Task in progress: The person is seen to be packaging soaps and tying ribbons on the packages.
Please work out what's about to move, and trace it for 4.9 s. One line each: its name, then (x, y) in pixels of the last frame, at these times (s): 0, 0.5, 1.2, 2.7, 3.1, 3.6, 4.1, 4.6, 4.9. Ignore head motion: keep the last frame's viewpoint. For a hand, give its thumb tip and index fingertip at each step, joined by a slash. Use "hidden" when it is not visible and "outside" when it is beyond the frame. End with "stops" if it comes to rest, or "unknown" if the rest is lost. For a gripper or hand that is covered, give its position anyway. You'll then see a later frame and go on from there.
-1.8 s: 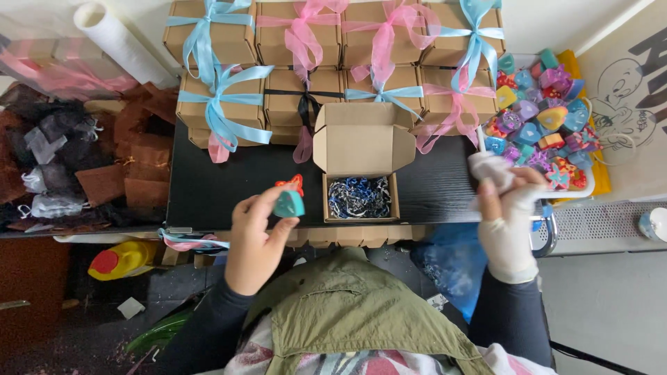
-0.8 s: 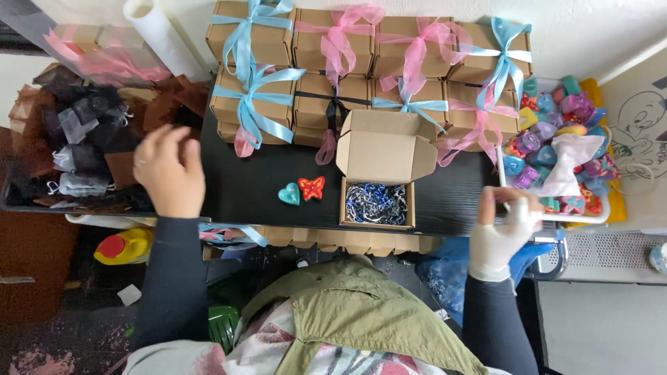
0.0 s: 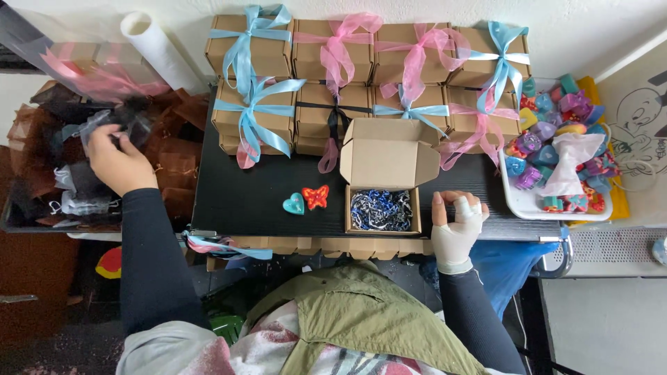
teal heart soap: (294, 204) (294, 204) (294, 204) (294, 204) (294, 204) (294, 204) (294, 204) (293, 200) (346, 211)
grey organza pouch: (96, 127) (96, 127) (78, 113) (350, 262) (357, 265) (339, 253) (270, 218) (268, 224) (306, 225)
left hand: (124, 140)/(117, 129) (69, 119)/(66, 102) (102, 135)/(95, 124) (354, 228)/(347, 216) (351, 237)/(340, 229) (338, 265)/(379, 242) (292, 230)/(283, 221) (283, 228)/(274, 213) (312, 229)/(298, 210)
right hand: (436, 196)/(441, 200) (435, 194)/(439, 199) (430, 194)/(434, 198) (362, 228)/(364, 224) (381, 248)/(385, 246) (360, 255)/(369, 250) (314, 228)/(304, 205) (304, 212)/(289, 187) (339, 237)/(346, 195)

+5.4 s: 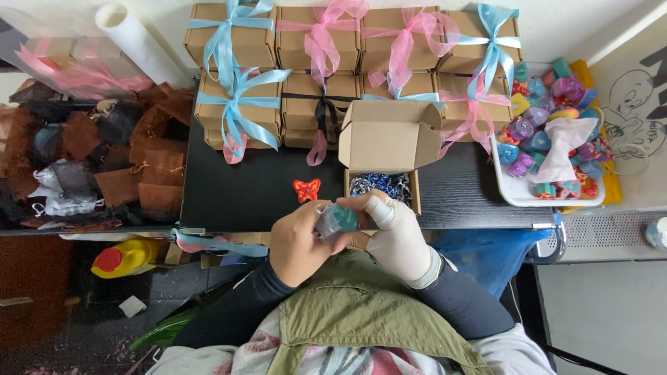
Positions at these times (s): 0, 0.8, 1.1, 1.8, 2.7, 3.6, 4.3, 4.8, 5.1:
teal heart soap: (343, 218) (345, 256) (345, 243) (362, 234) (376, 196) (369, 181) stops
red butterfly soap: (306, 190) (306, 190) (306, 190) (306, 190) (306, 190) (306, 190) (310, 188) (356, 220) (387, 237)
grey organza pouch: (332, 221) (350, 249) (352, 237) (372, 231) (379, 190) (373, 176) stops
left hand: (347, 234)/(334, 208) (340, 225)/(354, 231) (332, 204)/(357, 202) (332, 193)/(348, 195) (351, 222)/(357, 214) (330, 207)/(322, 185) (314, 201)/(305, 178) (363, 241)/(347, 193) (296, 200)/(309, 163)
right hand: (335, 250)/(342, 206) (358, 249)/(359, 238) (360, 246)/(362, 226) (344, 263)/(352, 217) (365, 201)/(370, 182) (373, 189)/(391, 159) (373, 190)/(382, 168) (363, 246)/(362, 207) (408, 247)/(390, 211)

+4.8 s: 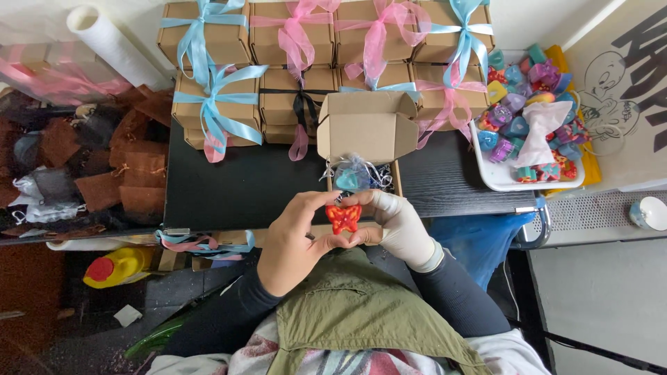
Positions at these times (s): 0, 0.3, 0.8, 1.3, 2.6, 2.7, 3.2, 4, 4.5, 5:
red butterfly soap: (343, 218) (373, 234) (353, 241) (384, 223) (358, 203) (359, 201) (349, 204) (362, 211) (356, 252) (330, 239)
black organza pouch: hidden (295, 218) (321, 221) (318, 195) (320, 189) (320, 191) (325, 197) (347, 222) (358, 252) (336, 234)
left hand: (350, 239)/(332, 191) (279, 201)/(292, 162) (317, 222)/(299, 172) (323, 205)/(308, 174) (308, 192)/(296, 154) (308, 191)/(297, 154) (324, 200)/(320, 162) (316, 227)/(355, 193) (333, 232)/(367, 219) (323, 199)/(349, 198)
right hand: (352, 243)/(349, 204) (396, 242)/(377, 206) (370, 255)/(354, 222) (399, 244)/(388, 207) (349, 228)/(371, 198) (348, 227)/(375, 198) (343, 230)/(363, 195) (379, 224)/(390, 210) (381, 265)/(386, 245) (361, 247)/(372, 239)

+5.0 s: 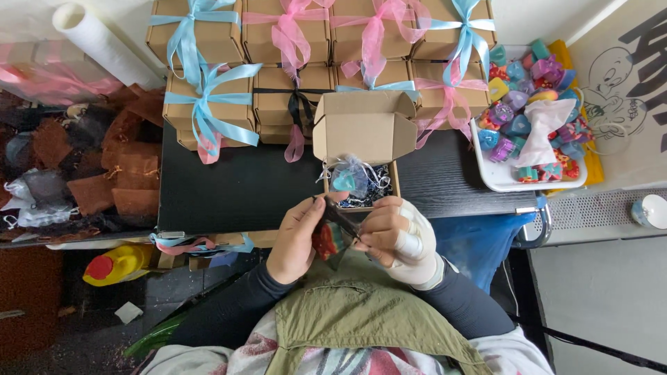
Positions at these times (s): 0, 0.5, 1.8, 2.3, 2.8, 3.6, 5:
red butterfly soap: (327, 241) (329, 242) (360, 201) (369, 198) stops
black organza pouch: (333, 235) (335, 237) (363, 195) (371, 192) stops
left hand: (320, 201)/(345, 199) (314, 194)/(333, 192) (342, 200)/(345, 187) (362, 205)/(367, 185) (361, 206)/(366, 190) (337, 207)/(336, 195) (334, 208)/(326, 184)
right hand: (358, 249)/(369, 241) (371, 268)/(377, 232) (366, 198)/(382, 184) (377, 211)/(403, 192) (373, 218)/(391, 207) (384, 222)/(402, 202) (420, 173)/(408, 139)

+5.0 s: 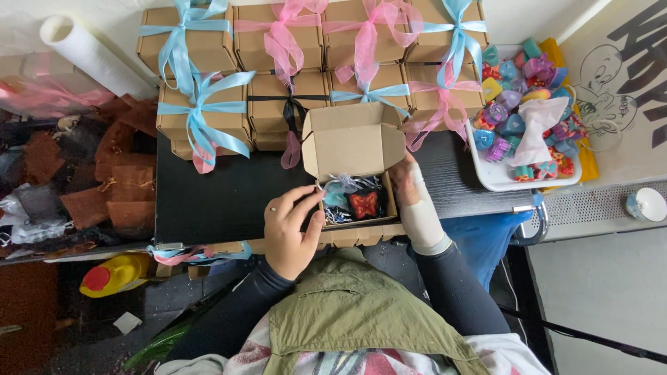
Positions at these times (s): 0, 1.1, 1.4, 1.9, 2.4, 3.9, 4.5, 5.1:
teal heart soap: (335, 195) (327, 205) (321, 208) hidden hidden hidden hidden hidden
red butterfly soap: (364, 205) (361, 213) (355, 217) hidden hidden hidden hidden hidden
grey organza pouch: (338, 192) (329, 202) (322, 207) hidden hidden hidden hidden hidden
black organza pouch: (365, 201) (362, 209) (357, 213) hidden hidden hidden hidden hidden
small cardboard box: (356, 196) (350, 205) (348, 211) (353, 225) (350, 215) (339, 173) stops
left hand: (326, 214)/(317, 191) (340, 239)/(297, 173) (327, 238)/(306, 180) (336, 254)/(318, 209) (332, 242)/(298, 179) (165, 253)/(141, 266) (145, 254)/(142, 259) (140, 241)/(129, 252)
right hand: (410, 178)/(398, 143) (403, 219)/(388, 168) (388, 264)/(387, 178) (382, 248)/(387, 204) (378, 235)/(405, 171) (333, 220)/(332, 201) stops

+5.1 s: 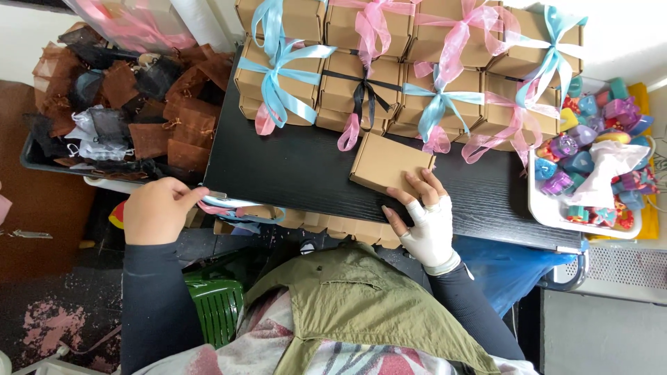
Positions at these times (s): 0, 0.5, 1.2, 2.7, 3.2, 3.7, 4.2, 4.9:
small cardboard box: (392, 167) (392, 167) (392, 167) (392, 167) (392, 167) (392, 167) (402, 175) (392, 196)
light blue satin ribbon: (233, 204) (235, 204) (211, 206) (390, 246) (423, 227) (370, 246) (371, 244) (403, 253)
left hand: (200, 188)/(186, 196) (198, 191)/(190, 197) (172, 194)/(163, 199) (379, 249)/(385, 239) (350, 222)/(351, 214) (323, 234)/(322, 235) (337, 211)/(356, 215) (390, 194)/(391, 189)
right hand: (386, 210)/(391, 191) (387, 209)/(392, 190) (387, 209)/(392, 190) (420, 247)/(413, 232) (484, 250)/(498, 231) (439, 219)/(455, 181) (412, 209)/(451, 159) (433, 252)/(460, 204)

